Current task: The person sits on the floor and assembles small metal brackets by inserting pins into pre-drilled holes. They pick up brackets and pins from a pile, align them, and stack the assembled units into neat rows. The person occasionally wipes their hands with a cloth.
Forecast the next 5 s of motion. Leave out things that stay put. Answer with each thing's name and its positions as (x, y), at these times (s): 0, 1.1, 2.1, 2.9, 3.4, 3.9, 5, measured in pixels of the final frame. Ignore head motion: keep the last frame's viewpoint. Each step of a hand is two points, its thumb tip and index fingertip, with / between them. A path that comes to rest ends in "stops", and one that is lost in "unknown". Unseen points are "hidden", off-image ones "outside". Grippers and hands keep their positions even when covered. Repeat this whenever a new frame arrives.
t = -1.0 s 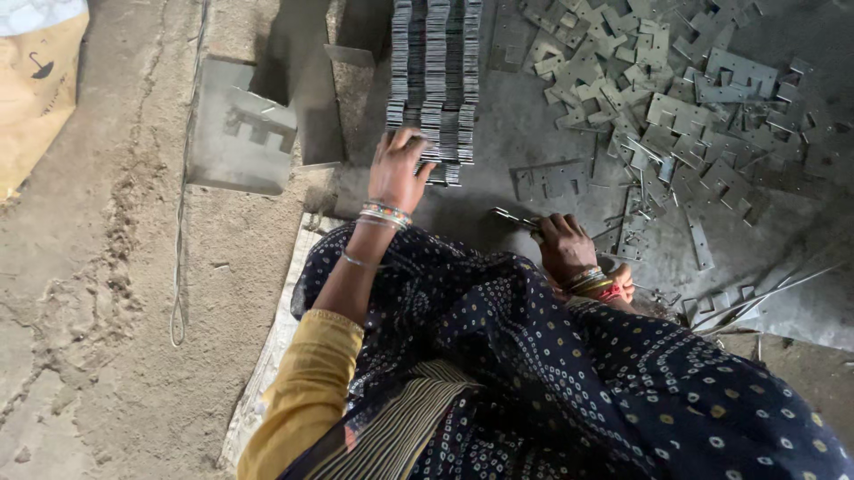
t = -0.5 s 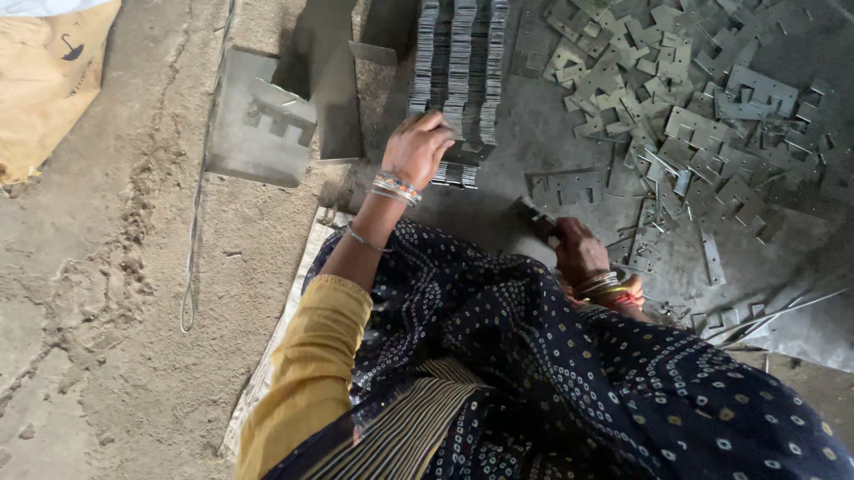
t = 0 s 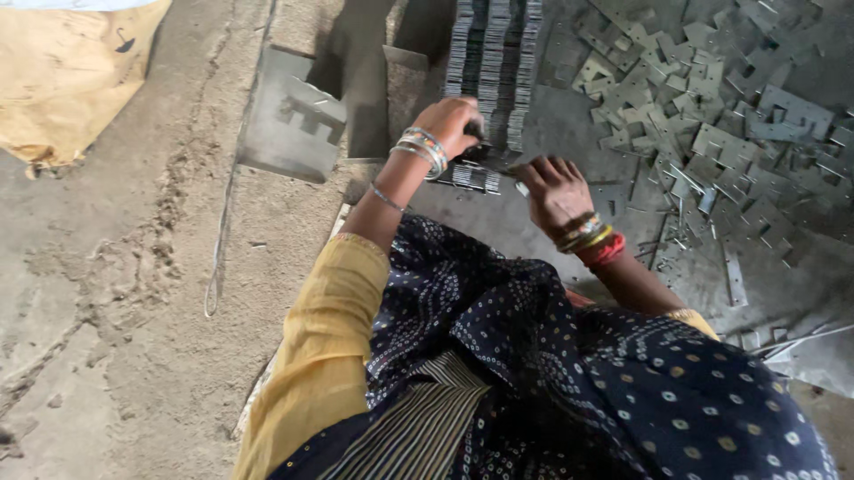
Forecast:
E-shaped grey metal plate: hidden hidden hidden hidden hidden (800, 389) (717, 383)
left hand: (474, 142)/(476, 131) (458, 124)/(434, 103) (457, 120)/(440, 101) (433, 124)/(429, 108) (433, 146)/(430, 119) (466, 137)/(426, 136) (429, 72)/(374, 59)
right hand: (533, 187)/(521, 173) (474, 207)/(482, 141) (476, 205)/(479, 131) (490, 184)/(541, 141) (482, 180)/(520, 136) (796, 409)/(813, 399) (733, 427)/(755, 421)

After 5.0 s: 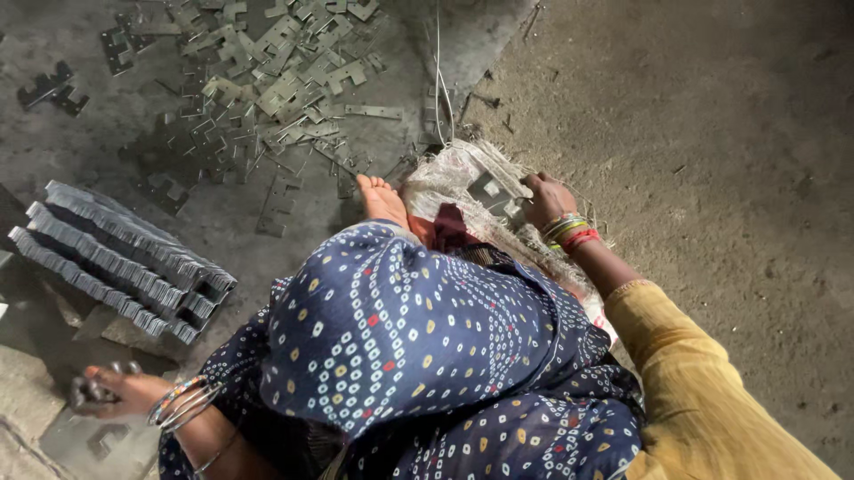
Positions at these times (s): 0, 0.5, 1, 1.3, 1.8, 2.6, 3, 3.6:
maroon cloth: (451, 227) (462, 218) (419, 183) outside outside outside outside outside
left hand: (85, 370)/(63, 404) (58, 334)/(62, 338) (175, 238)/(184, 230) (179, 244)/(219, 184) (231, 258)/(254, 207) (100, 307)/(129, 230) (156, 290)/(173, 233) (159, 313)/(139, 261)
right hand: (518, 202)/(519, 183) (447, 213)/(451, 202) (418, 73)/(429, 54) (281, 216)/(238, 198) (193, 298)/(136, 259) (229, 287)/(189, 272) (200, 283)/(154, 254) (193, 336)/(142, 308)

